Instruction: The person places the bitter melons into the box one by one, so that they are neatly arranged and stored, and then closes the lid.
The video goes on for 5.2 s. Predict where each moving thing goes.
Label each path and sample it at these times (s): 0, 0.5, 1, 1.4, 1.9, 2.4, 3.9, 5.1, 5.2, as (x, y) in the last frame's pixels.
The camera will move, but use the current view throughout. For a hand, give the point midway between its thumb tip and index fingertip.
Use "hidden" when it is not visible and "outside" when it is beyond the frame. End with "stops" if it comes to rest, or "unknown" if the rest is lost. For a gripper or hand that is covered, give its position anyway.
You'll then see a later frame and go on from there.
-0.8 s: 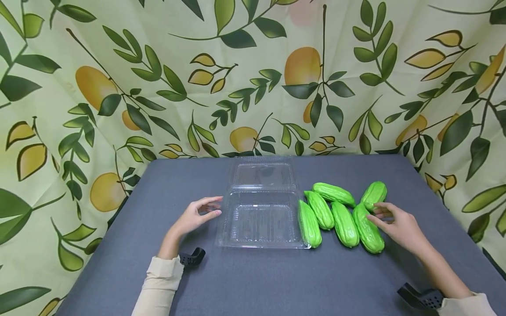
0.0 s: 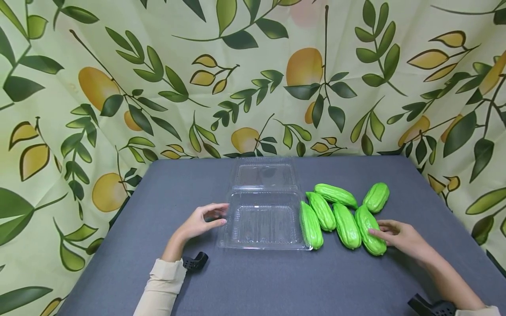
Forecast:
green bitter melon: (370, 231) (371, 231) (373, 228) (371, 223) (361, 217) (345, 218) (301, 216) (266, 216) (263, 216)
right hand: (379, 227) (378, 229) (382, 225) (380, 220) (371, 215) (353, 214) (307, 213) (269, 214) (266, 215)

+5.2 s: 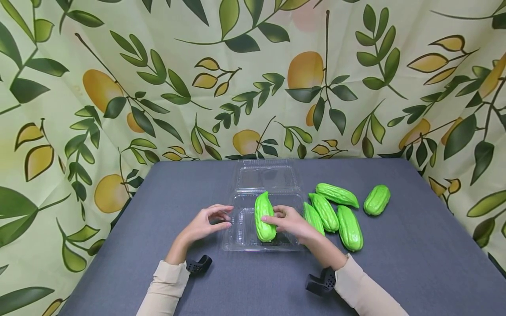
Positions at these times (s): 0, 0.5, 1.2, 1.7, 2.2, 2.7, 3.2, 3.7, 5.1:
green bitter melon: (265, 218) (253, 221) (245, 222) stops
right hand: (268, 216) (254, 221) (245, 224) (245, 225) (252, 226) (256, 225) (272, 221) (289, 218) (359, 212)

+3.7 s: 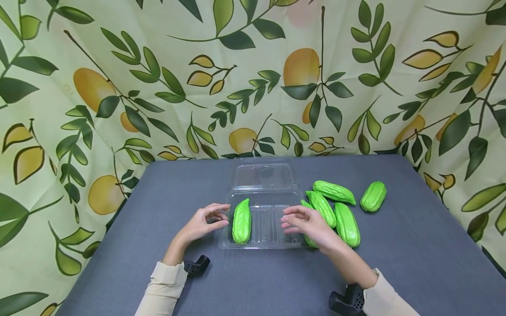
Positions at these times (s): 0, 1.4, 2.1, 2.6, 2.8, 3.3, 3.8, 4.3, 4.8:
right hand: (287, 217) (356, 209) (364, 215) (359, 218) (357, 219) (356, 220) (358, 218) (360, 215) (358, 214)

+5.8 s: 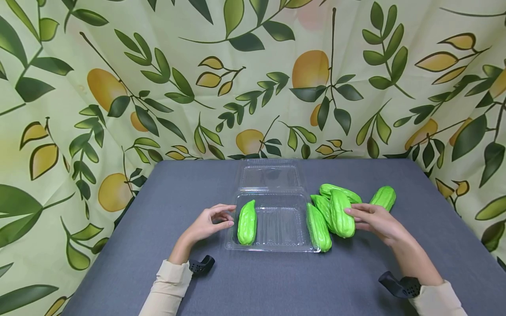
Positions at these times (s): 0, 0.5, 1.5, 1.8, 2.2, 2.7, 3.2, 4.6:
green bitter melon: (342, 213) (329, 215) (306, 217) (299, 217) (290, 217) (279, 219) (272, 220) (265, 224)
right hand: (353, 210) (340, 211) (315, 212) (308, 212) (298, 213) (286, 215) (280, 216) (273, 223)

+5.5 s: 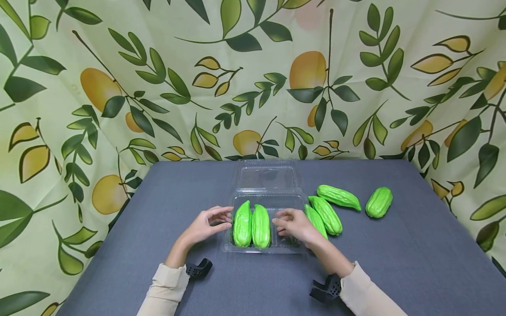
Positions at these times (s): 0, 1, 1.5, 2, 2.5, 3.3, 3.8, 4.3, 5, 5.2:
green bitter melon: (327, 215) (327, 215) (327, 215) (327, 215) (327, 215) (327, 215) (326, 213) (330, 210) (335, 202) (329, 202)
right hand: (277, 220) (305, 210) (324, 206) (340, 206) (356, 209) (345, 217) (337, 221) (341, 217) (347, 209) (343, 210)

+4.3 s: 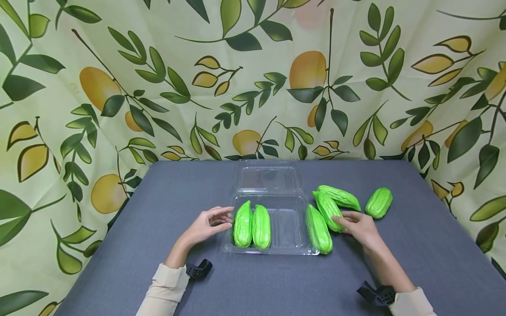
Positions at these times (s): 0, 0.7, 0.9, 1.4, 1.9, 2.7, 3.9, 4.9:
green bitter melon: (329, 211) (334, 203) (328, 203) (310, 207) (296, 213) (285, 219) (284, 223) (285, 223)
right hand: (341, 218) (346, 210) (342, 210) (321, 214) (306, 218) (294, 223) (292, 226) (320, 214)

